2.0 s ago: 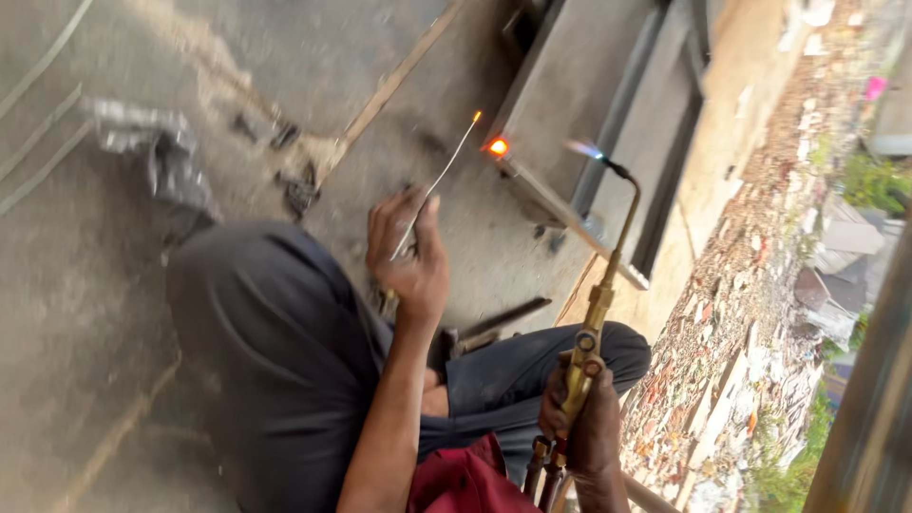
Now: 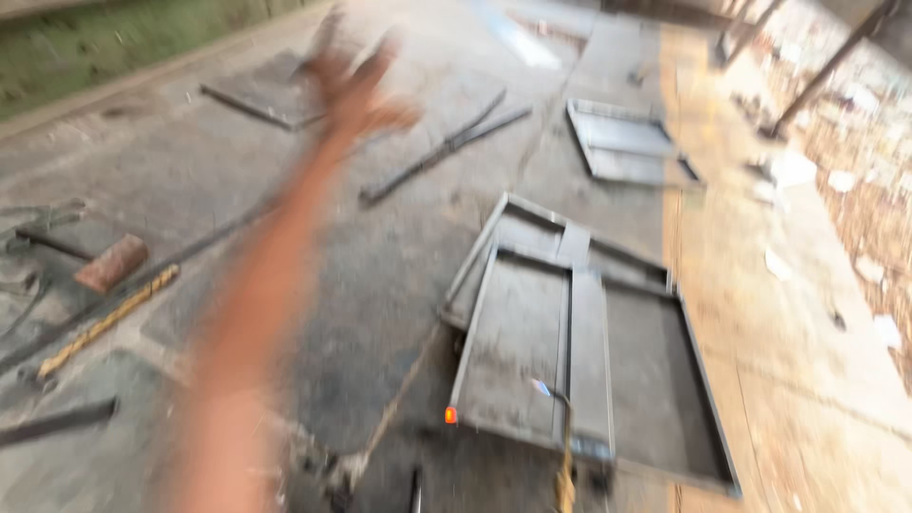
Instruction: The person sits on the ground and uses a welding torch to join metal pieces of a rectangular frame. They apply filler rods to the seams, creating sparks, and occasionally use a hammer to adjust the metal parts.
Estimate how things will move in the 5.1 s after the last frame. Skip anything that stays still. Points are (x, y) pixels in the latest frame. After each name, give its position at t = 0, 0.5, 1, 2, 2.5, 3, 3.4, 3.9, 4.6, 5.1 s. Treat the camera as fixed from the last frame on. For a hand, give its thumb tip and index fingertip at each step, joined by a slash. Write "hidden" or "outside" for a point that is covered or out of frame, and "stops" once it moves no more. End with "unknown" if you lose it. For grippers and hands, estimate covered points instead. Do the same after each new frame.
brass gas welding torch: hidden (563, 507) outside (498, 497) stops
thin metal filler rod: hidden hidden (340, 444) (386, 462) stops
left hand: (495, 81)/(481, 64) (393, 175)/(397, 176) (331, 462)/(335, 450) (373, 474)/(377, 466) stops

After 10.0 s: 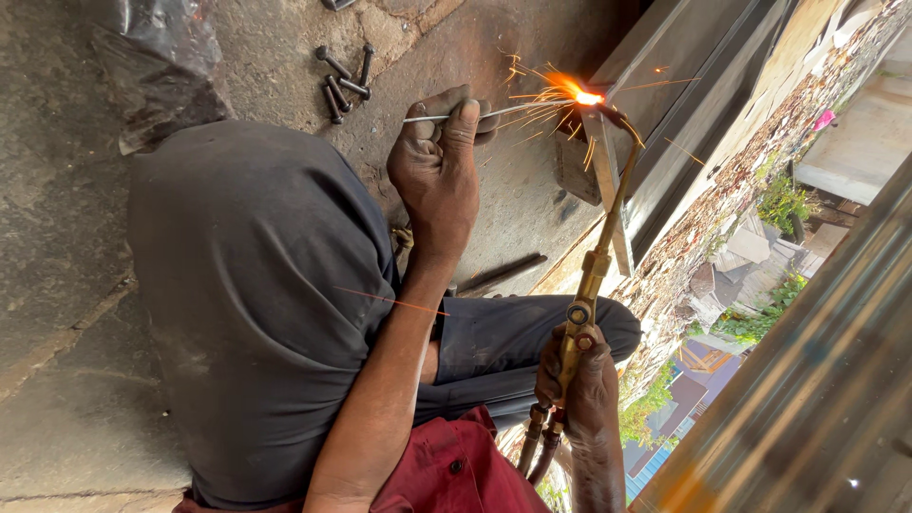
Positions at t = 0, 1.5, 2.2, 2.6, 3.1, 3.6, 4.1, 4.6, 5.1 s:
thin metal filler rod: (492, 113) (526, 133) (521, 132) stops
left hand: (471, 110)/(470, 97) (527, 138)/(523, 132) (522, 137)/(517, 125) (527, 137)/(520, 123) (526, 134)/(523, 123) stops
right hand: (608, 345)/(557, 331) (626, 339)/(566, 325) (619, 336)/(561, 325) (620, 341)/(565, 326) (612, 344)/(563, 332) (610, 343)/(561, 329) stops

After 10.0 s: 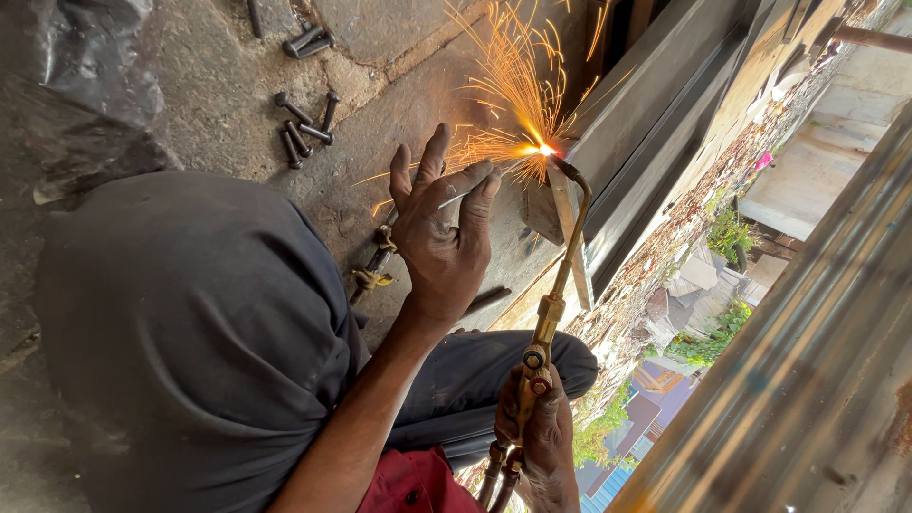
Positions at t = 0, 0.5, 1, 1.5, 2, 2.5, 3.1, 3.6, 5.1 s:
brass gas welding torch: (550, 308) (679, 319) (607, 303) (604, 303) (595, 298) (592, 298) (586, 301) (584, 305) (501, 290)
thin metal filler rod: (487, 182) (524, 223) (557, 259) (587, 292) (584, 288) hidden hidden (571, 288) (495, 260)
left hand: (490, 185)/(484, 174) (589, 338)/(617, 334) (584, 335)/(620, 318) (586, 335)/(621, 316) (582, 327)/(618, 308) (576, 326)/(617, 308) (570, 327)/(612, 309) (569, 343)/(612, 331) (494, 324)/(518, 317)
right hand: (555, 387)/(513, 372) (698, 428)/(642, 418) (649, 389)/(604, 425) (643, 387)/(596, 413) (634, 383)/(592, 410) (632, 383)/(594, 415) (624, 385)/(593, 416) (598, 399)/(553, 390) (497, 357)/(459, 348)

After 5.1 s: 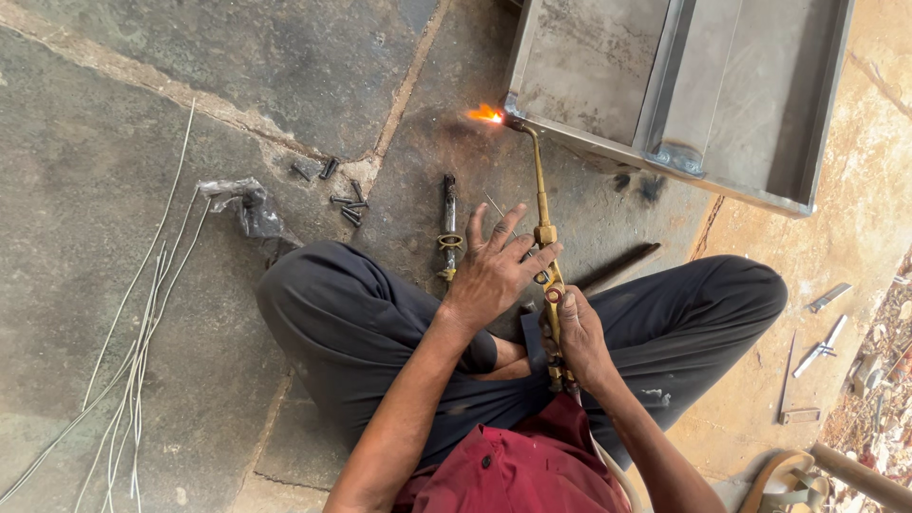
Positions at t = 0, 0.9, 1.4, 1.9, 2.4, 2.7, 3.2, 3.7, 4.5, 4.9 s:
brass gas welding torch: (546, 237) (544, 235) (545, 236) (709, 266) (672, 188) (582, 187) (580, 199) stops
thin metal filler rod: (502, 214) (498, 210) (478, 256) (428, 376) outside outside (496, 41) stops
left hand: (538, 264)/(558, 249) (534, 264)/(557, 244) (525, 267)/(561, 249) (412, 399)/(370, 382) outside (441, 4)/outside (486, 34)/(482, 28) stops
right hand: (568, 292)/(544, 301) (567, 291)/(540, 301) (566, 293)/(540, 299) (721, 373)/(657, 350) (706, 239)/(649, 261) (635, 234)/(594, 262) (631, 244)/(583, 269) (622, 244)/(582, 270) stops

